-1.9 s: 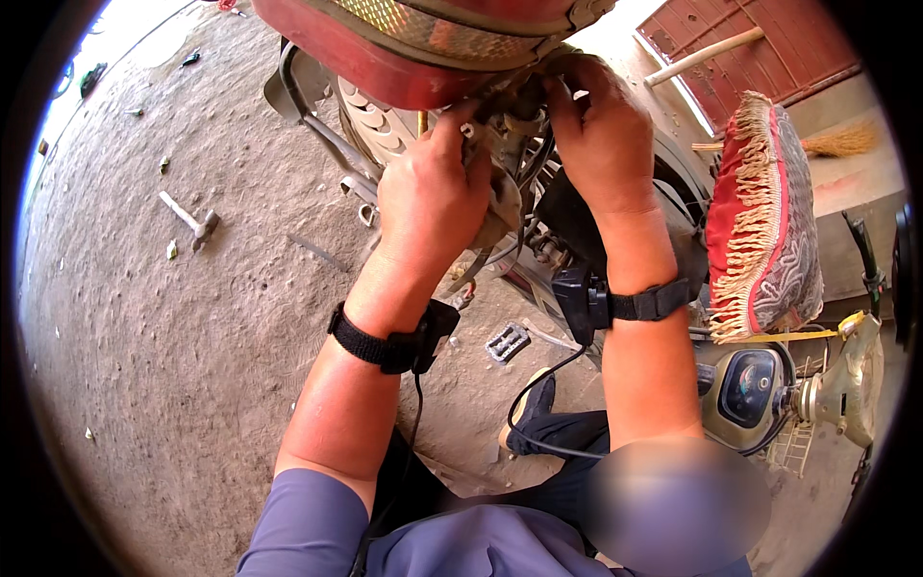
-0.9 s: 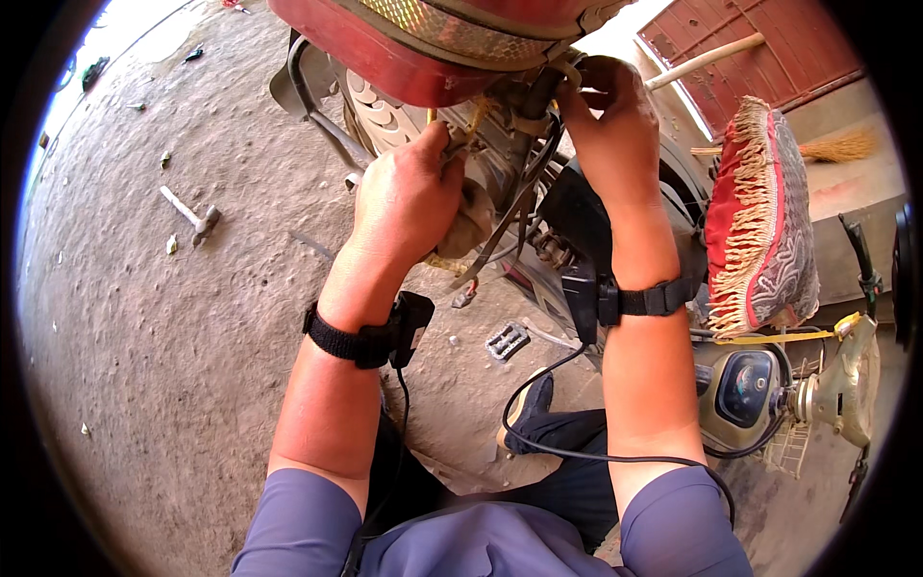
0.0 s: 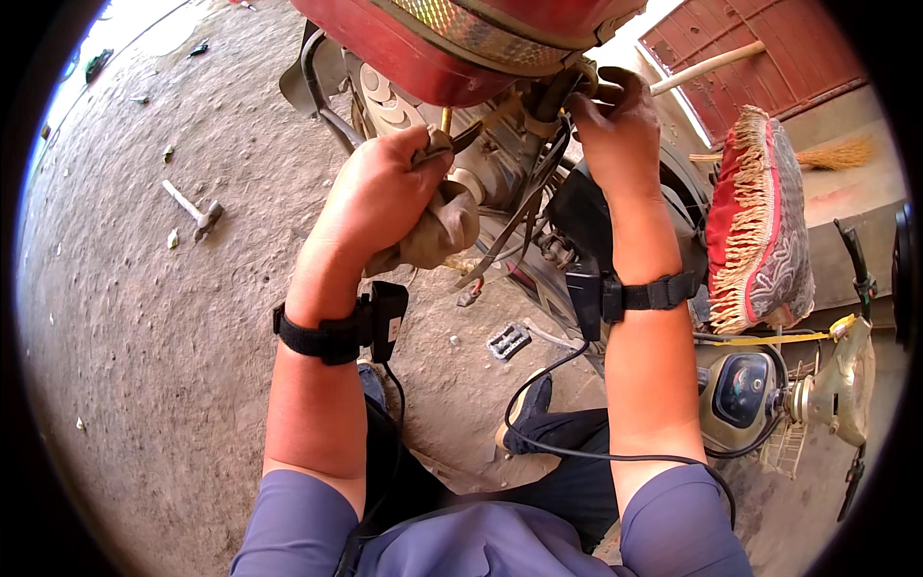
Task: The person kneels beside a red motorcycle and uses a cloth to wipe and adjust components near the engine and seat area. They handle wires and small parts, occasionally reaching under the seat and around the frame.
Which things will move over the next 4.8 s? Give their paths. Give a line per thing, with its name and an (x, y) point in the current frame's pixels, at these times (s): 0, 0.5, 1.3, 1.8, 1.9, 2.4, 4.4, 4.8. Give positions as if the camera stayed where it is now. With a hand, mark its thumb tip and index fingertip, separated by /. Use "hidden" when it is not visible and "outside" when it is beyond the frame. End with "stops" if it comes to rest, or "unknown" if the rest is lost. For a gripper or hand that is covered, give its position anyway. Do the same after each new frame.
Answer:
beige cloth rag: (440, 228) (454, 236) (440, 239) (433, 230) (439, 233) (450, 242) (457, 205) (458, 206)
yellow and black tie-down strap: (577, 72) (583, 69) (606, 66) (599, 78) (602, 80) (620, 77) (590, 83) (597, 100)
left hand: (441, 162)/(438, 159) (455, 177)/(442, 155) (443, 185)/(422, 168) (435, 165)/(422, 165) (446, 168)/(434, 166) (457, 179)/(439, 171) (447, 146)/(434, 143) (450, 146)/(433, 137)
right hand: (579, 95)/(596, 75) (606, 83)/(619, 60) (626, 74)/(630, 68) (599, 101)/(603, 83) (601, 103)/(606, 90) (663, 91)/(658, 80) (576, 119)/(607, 113) (588, 127)/(619, 104)

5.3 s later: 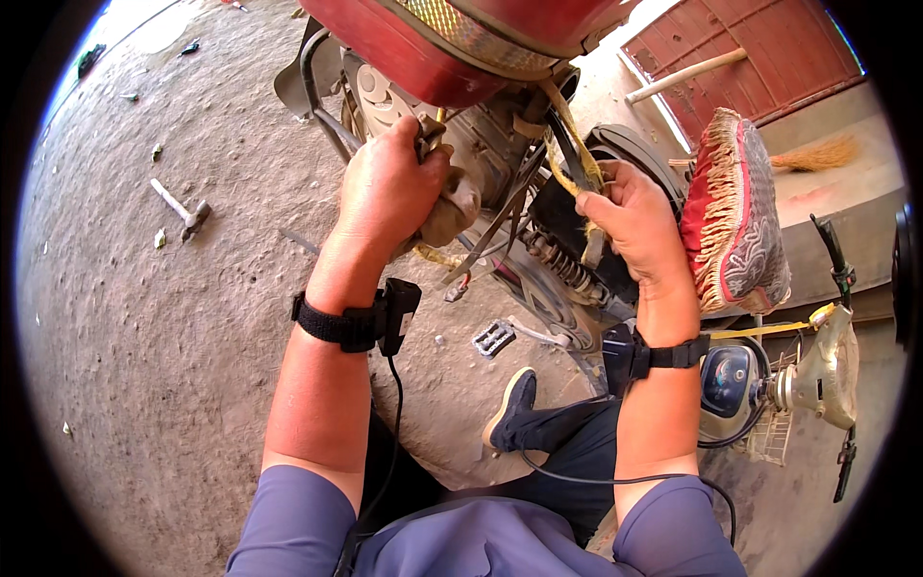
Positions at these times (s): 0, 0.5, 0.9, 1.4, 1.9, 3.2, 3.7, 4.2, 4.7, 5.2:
beige cloth rag: (451, 206) (539, 249) (540, 236) (535, 311) (485, 315) (457, 234) (448, 227) (447, 222) (466, 235) (485, 236)
yellow and black tie-down strap: (574, 151) (564, 173) (574, 165) (580, 169) (586, 195) (523, 111) (518, 107) (515, 106) (534, 115) (535, 129)
short dark rubber strap: (492, 231) hidden hidden hidden hidden (526, 182) (513, 203) (524, 189) (528, 181) (532, 187)
left hand: (444, 152)/(422, 146) (553, 179)/(553, 186) (557, 173)/(558, 178) (561, 279)/(552, 269) (508, 296)/(490, 272) (469, 167)/(448, 163) (461, 160)/(446, 158) (460, 155)/(442, 153) (482, 176)/(466, 158) (488, 182)/(479, 156)
right hand: (585, 193)/(583, 178) (560, 218)/(554, 211) (585, 192)/(581, 207) (578, 135)/(589, 137) (586, 135)/(593, 131) (561, 115)/(576, 99) (556, 105)/(560, 102) (541, 116)/(532, 121) (537, 107)/(530, 114) (563, 123)/(558, 110)

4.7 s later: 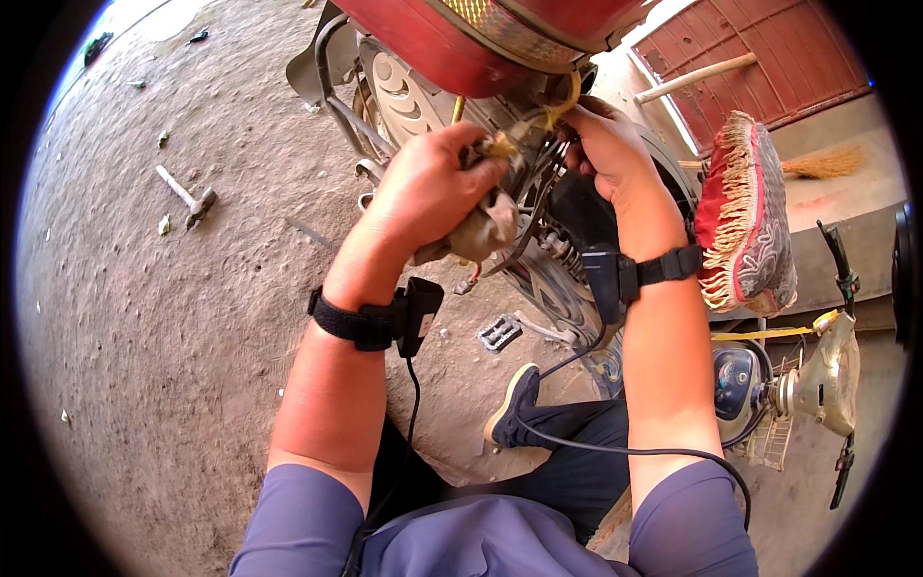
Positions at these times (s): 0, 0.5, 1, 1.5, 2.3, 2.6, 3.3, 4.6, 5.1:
beige cloth rag: (482, 226) (500, 229) (522, 202) (538, 189) (550, 175) (536, 167) (520, 143) (518, 154) (521, 151)
yellow and black tie-down strap: (554, 110) (554, 124) (566, 118) (569, 111) (570, 104) (569, 99) (564, 91) stops
short dark rubber strap: (544, 176) (547, 182) hidden hidden hidden hidden hidden (529, 214) (546, 212)
left hand: (500, 168)/(484, 150) (505, 175)/(497, 148) (519, 145)/(508, 121) (525, 132)/(514, 107) (539, 120)/(536, 101) (516, 110)/(533, 100) (513, 108)/(537, 99) (506, 112)/(523, 105) (508, 109)/(535, 102)
right hand: (556, 102)/(548, 109) (580, 119)/(575, 107) (576, 109)/(570, 100) (570, 102)/(565, 92) (560, 111)/(555, 97) (551, 112)/(544, 100) (555, 111)/(551, 107) (552, 127)/(549, 115) (578, 107)/(578, 106)

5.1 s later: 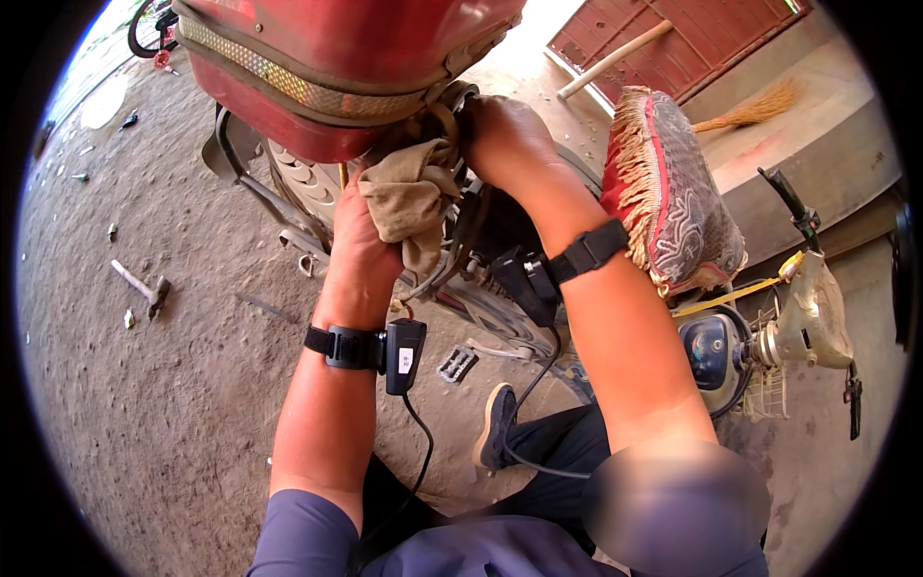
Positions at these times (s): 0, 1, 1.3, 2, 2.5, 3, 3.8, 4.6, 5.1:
beige cloth rag: (408, 195) (412, 211) (420, 238) (410, 238) (405, 233) (419, 248) (413, 271) (379, 284) (402, 350)
yellow and black tie-down strap: (446, 121) (440, 118) (411, 140) (430, 135) (435, 138) (431, 135) (444, 139) (433, 160) (430, 165)
short dark rubber strap: (459, 242) hidden hidden (437, 275) (431, 280) (430, 245) (430, 184) (417, 235) (430, 238)
left hand: (385, 158)/(413, 142) (377, 162)/(400, 139) (408, 191)/(416, 161) (395, 190)/(402, 169) (391, 174)/(401, 172) (415, 192)/(421, 185) (428, 212)/(426, 208) (377, 192)/(409, 193) (447, 314)/(449, 302)
right hand: (467, 130)/(469, 128) (463, 123)/(464, 114) (422, 136)/(433, 136) (417, 165)/(426, 156) (427, 185)/(425, 172) (406, 154)/(417, 159) (419, 154)/(421, 178) (443, 287)/(453, 275) (443, 226)/(449, 249)

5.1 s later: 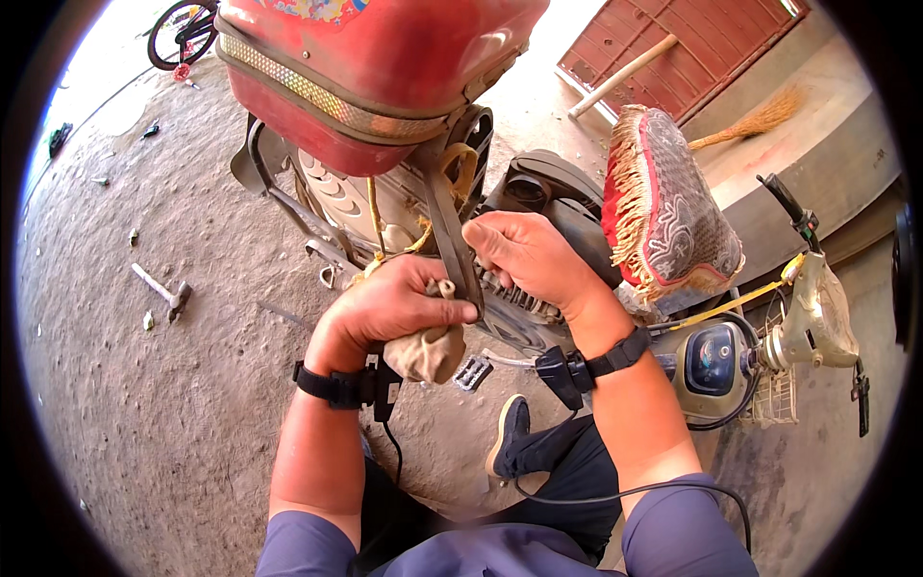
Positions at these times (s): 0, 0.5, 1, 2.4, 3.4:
beige cloth rag: (424, 348) (398, 336) (391, 335) (420, 301) (420, 335)
yellow and black tie-down strap: (451, 180) (453, 176) (453, 176) (461, 219) (449, 223)
short dark rubber strap: (451, 245) (447, 269) (441, 284) hidden hidden
left hand: (466, 315)/(468, 305) (431, 311)/(408, 287) (415, 304)/(397, 286) (434, 262)/(421, 248) (442, 288)/(436, 268)
right hand: (464, 234)/(468, 256) (475, 326)/(487, 328) (472, 304)/(477, 289) (462, 267)/(465, 261) (454, 342)/(455, 326)

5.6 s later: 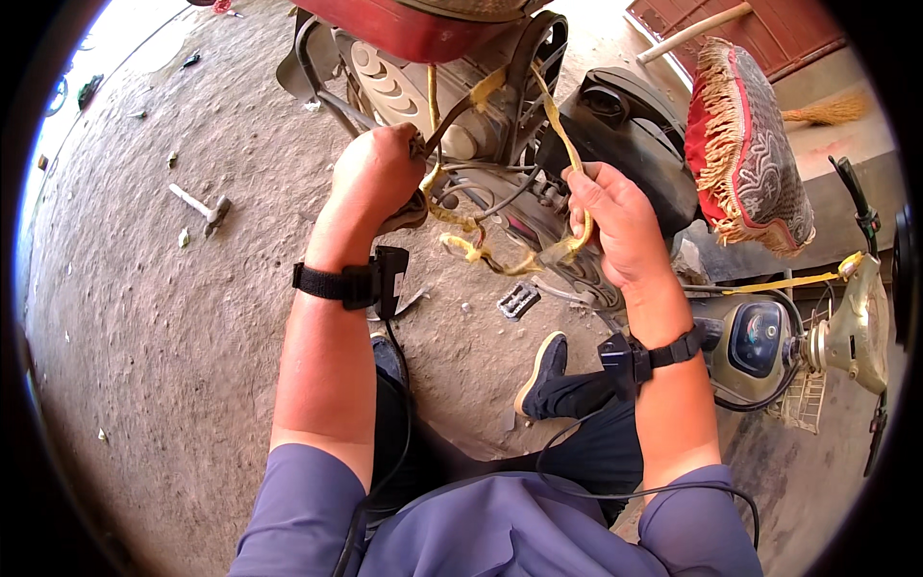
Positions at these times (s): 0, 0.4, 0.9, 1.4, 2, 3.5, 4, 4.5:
beige cloth rag: (405, 209) (434, 183) (488, 191) (577, 240) (533, 340) (492, 391) (313, 312) (461, 303)
yellow and black tie-down strap: (565, 159) (614, 138) (648, 177) (631, 252) (607, 320) (631, 351) (365, 248) (272, 274)
left hand: (423, 158)/(406, 148) (432, 123)/(413, 123) (491, 132)/(478, 120) (591, 151)/(602, 163) (586, 293)/(571, 278) (570, 346)/(560, 323) (332, 203)/(316, 186) (507, 216)/(479, 210)
right hand: (577, 172)/(566, 175) (633, 145)/(613, 145) (686, 249)/(666, 228) (658, 356)/(648, 346) (606, 324)/(619, 285) (627, 296)/(618, 293) (582, 312)/(579, 291) (541, 324)/(540, 277)

